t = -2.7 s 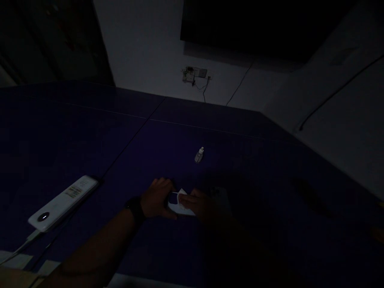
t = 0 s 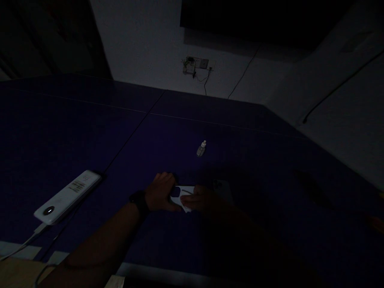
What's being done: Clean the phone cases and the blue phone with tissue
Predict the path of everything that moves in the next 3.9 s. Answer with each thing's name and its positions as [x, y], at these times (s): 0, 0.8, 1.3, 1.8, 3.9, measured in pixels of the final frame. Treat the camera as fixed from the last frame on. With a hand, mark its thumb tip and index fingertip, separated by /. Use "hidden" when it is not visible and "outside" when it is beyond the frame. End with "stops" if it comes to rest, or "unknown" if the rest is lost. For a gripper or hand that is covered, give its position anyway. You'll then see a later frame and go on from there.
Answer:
white tissue: [186, 202] [198, 205] [203, 202] [194, 200] [205, 202]
right hand: [190, 205]/[184, 209] [205, 209]/[195, 209] [207, 205]/[200, 207] [196, 205]/[192, 208] [205, 202]/[201, 204]

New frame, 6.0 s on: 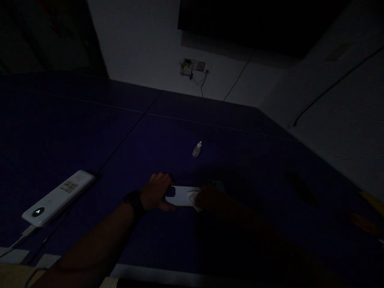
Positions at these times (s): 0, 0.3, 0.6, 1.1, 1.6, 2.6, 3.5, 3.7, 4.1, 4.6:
white tissue: [195, 201] [195, 186] [181, 185] [183, 185] [197, 186] hidden [187, 205] [176, 203] [187, 206] [192, 205]
right hand: [198, 204]/[195, 207] [201, 196]/[192, 194] [185, 196]/[178, 195] [188, 194]/[182, 194] [202, 197]/[196, 196] unknown

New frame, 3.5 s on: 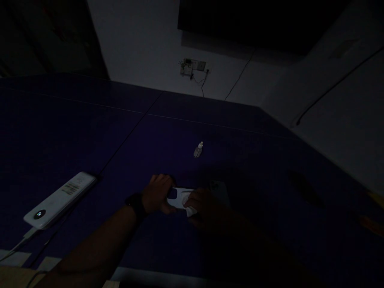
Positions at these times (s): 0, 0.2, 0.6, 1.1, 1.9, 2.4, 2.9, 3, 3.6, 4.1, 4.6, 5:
white tissue: [189, 206] [178, 204] [189, 207] [194, 207] [187, 190] [185, 189] [185, 191] [191, 190] [185, 187] [191, 187] [179, 188] [202, 189]
right hand: [191, 220]/[184, 209] [185, 219]/[175, 210] [189, 220]/[183, 212] [198, 217]/[191, 211] [187, 203]/[180, 198] [190, 202]/[178, 194] [190, 202]/[180, 195] [196, 203]/[186, 197] [189, 198]/[181, 194] [195, 198]/[185, 193] [184, 197]/[175, 192] [206, 203]/[198, 197]

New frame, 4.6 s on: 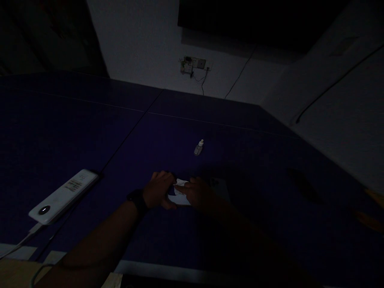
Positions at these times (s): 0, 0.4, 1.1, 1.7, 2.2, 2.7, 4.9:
white tissue: [180, 186] [202, 187] [200, 206] [194, 201] [184, 201] [182, 197] [190, 200]
right hand: [185, 194]/[176, 190] [207, 200]/[199, 194] [203, 208]/[196, 211] [198, 206]/[187, 210] [187, 206]/[177, 209] [185, 202]/[176, 199] [192, 205]/[183, 206]

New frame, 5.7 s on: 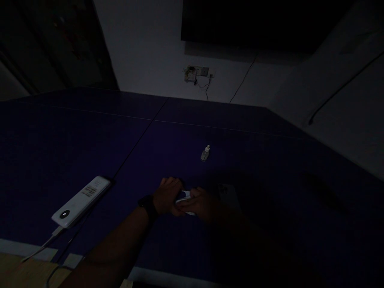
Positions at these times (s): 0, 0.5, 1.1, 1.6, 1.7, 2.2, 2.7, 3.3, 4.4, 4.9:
white tissue: hidden hidden [190, 194] [193, 194] [193, 195] [215, 201] [206, 194] [206, 194] [193, 193] [203, 195]

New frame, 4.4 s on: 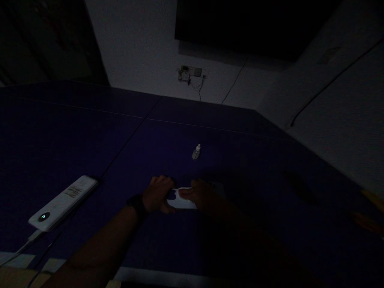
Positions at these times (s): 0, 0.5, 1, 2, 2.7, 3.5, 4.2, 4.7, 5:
white tissue: [184, 191] [193, 192] [201, 194] hidden [193, 200] [199, 201] [182, 194] [173, 198] [193, 195]
right hand: [186, 198]/[181, 199] [198, 198]/[192, 199] [202, 198]/[198, 200] unknown

